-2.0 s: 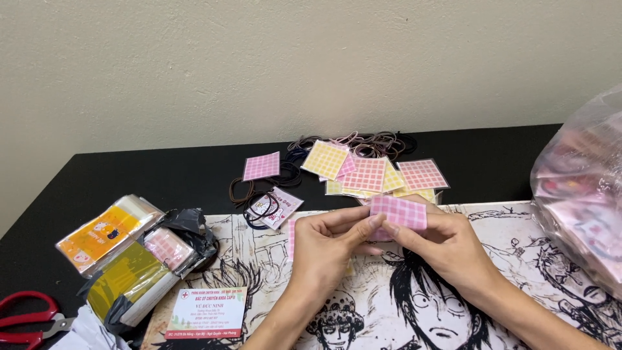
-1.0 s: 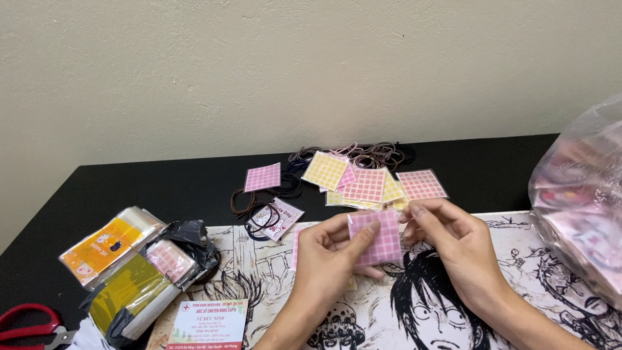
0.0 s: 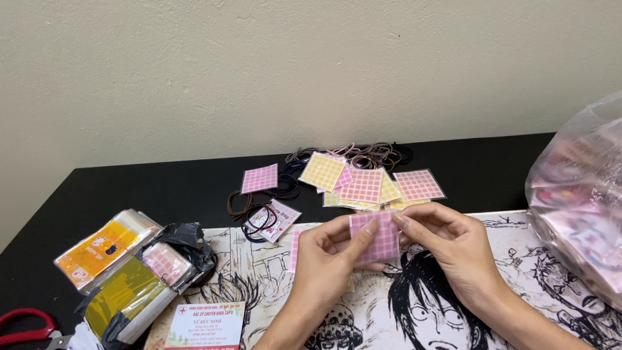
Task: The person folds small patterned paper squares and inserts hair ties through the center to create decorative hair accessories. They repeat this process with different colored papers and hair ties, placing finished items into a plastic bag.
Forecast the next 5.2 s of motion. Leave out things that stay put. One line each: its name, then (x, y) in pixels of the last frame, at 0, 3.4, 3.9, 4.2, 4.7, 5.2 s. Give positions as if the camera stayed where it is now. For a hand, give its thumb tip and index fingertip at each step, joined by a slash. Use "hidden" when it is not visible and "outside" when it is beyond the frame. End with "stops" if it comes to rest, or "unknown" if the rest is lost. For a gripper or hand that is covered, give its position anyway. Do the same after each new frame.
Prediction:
yellow checkered pouch: hidden (340, 253) (343, 251) (343, 248) (378, 214) (373, 220)
left hand: (376, 231)/(380, 218) (341, 292)/(334, 254) (307, 277)/(329, 267) (293, 263)/(335, 243) (372, 230)/(367, 226) (371, 226)/(383, 225)

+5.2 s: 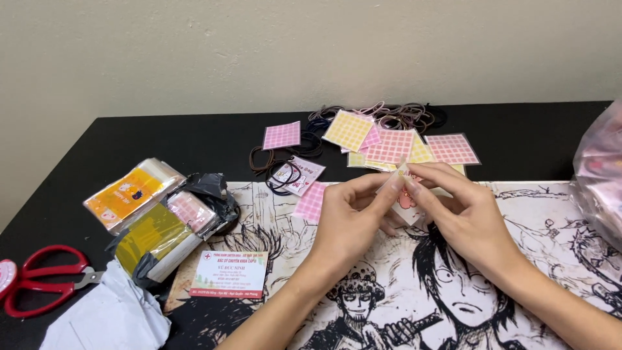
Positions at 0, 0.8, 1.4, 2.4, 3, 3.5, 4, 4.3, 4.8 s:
yellow checkered pouch: (401, 178) (396, 179) (400, 198) (396, 192) (403, 162) (394, 187) (393, 184) (398, 181) (405, 176)
left hand: (401, 182)/(413, 182) (401, 180)/(407, 180) (404, 185)/(411, 184) (404, 187)/(408, 182) (363, 158)/(386, 163) (405, 194)/(406, 179) (403, 198)/(409, 176) (409, 198)/(413, 172) (413, 199)/(419, 179)
right hand: (413, 190)/(402, 168) (414, 189)/(406, 176) (423, 180)/(409, 173) (416, 187)/(416, 174) (434, 175)/(432, 163) (415, 190)/(408, 169) (409, 196)/(402, 171) (411, 196)/(404, 169) (413, 197)/(408, 170)

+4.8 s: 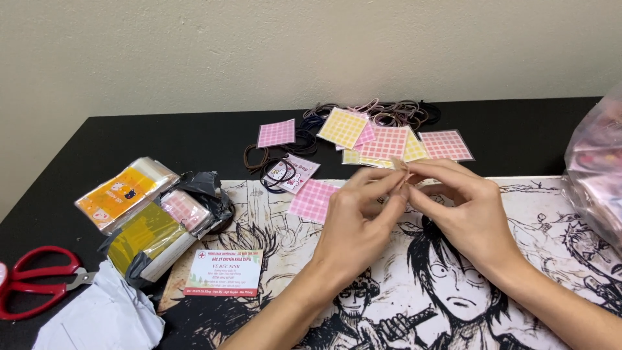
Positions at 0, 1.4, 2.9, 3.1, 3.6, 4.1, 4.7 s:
yellow checkered pouch: (399, 172) (397, 166) (381, 183) (365, 183) (333, 175) (392, 208) (397, 196)
left hand: (407, 194)/(414, 175) (401, 190)/(407, 173) (401, 185)/(381, 148) (379, 180)/(383, 158) (356, 165)/(358, 155) (401, 193)/(408, 172) (389, 190)/(407, 174)
right hand: (407, 192)/(402, 166) (408, 191)/(402, 172) (419, 177)/(413, 161) (412, 179)/(400, 159) (360, 178)/(354, 159) (286, 176)/(274, 157) (301, 173)/(282, 160)

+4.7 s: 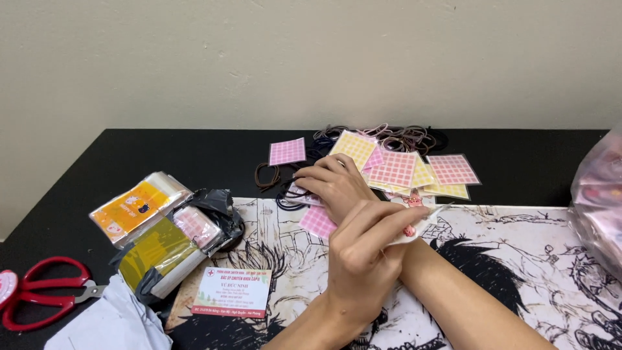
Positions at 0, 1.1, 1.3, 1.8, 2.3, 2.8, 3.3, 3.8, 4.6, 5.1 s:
yellow checkered pouch: (413, 227) (353, 206) (356, 205) (383, 216) (381, 215) (379, 214) (382, 215) (380, 215) (391, 201) (400, 198)
dark hair ties: (294, 193) (461, 203) (392, 230) (408, 216) (403, 210) (402, 209) (417, 200) (422, 196) (430, 193) (433, 198)
left hand: (404, 219)/(424, 206) (383, 199)/(374, 181) (389, 201)/(374, 186) (418, 211)/(412, 191) (405, 212)/(415, 204) (410, 218)/(404, 192) (410, 220)/(396, 191) (414, 221)/(398, 183) (401, 205)/(402, 194) (403, 206)/(402, 193)
right hand: (313, 194)/(295, 181) (470, 190)/(475, 178) (413, 250)/(411, 230) (412, 207)/(415, 193) (412, 206)/(412, 196) (409, 208)/(407, 200) (434, 185)/(400, 198) (406, 207)/(399, 201) (411, 205)/(400, 200) (412, 205)/(393, 204)

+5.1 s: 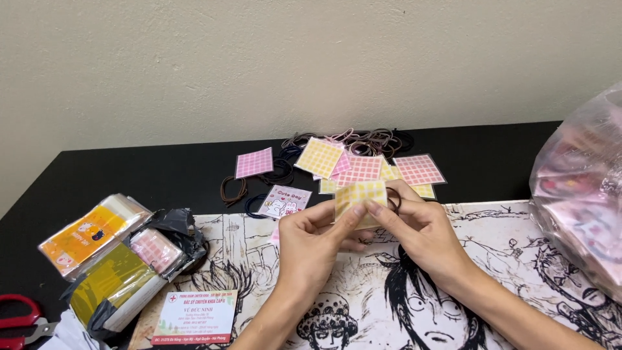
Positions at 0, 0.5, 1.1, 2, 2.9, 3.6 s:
yellow checkered pouch: (361, 203) (374, 205) (366, 193) (355, 208) stops
left hand: (362, 212)/(363, 198) (360, 206)/(362, 194) (362, 212)/(354, 189) (364, 213)/(361, 198) stops
right hand: (372, 210)/(355, 210) (372, 211)/(355, 206) (381, 206)/(386, 170) (389, 198)/(383, 178) (388, 195)/(381, 191) (386, 197)/(381, 192)

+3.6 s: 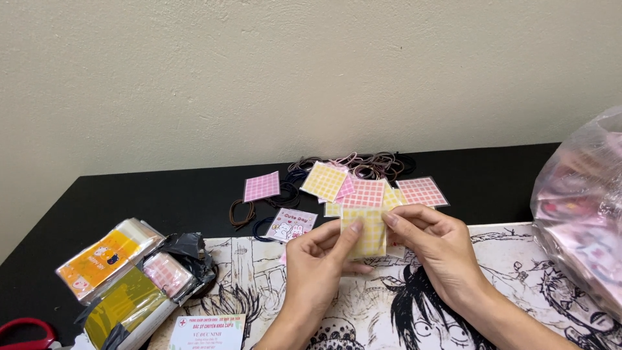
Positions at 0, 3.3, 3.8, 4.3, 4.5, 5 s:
yellow checkered pouch: (363, 232) outside hidden hidden hidden hidden
yellow checkered pouch with pink cartoon print: (391, 242) (391, 242) (391, 242) (396, 241) (478, 223) (449, 198)
large clear plastic bag of pouches: (582, 214) (582, 214) outside outside outside outside
right hand: (390, 222)/(386, 216) outside outside outside outside (392, 229)/(386, 223)

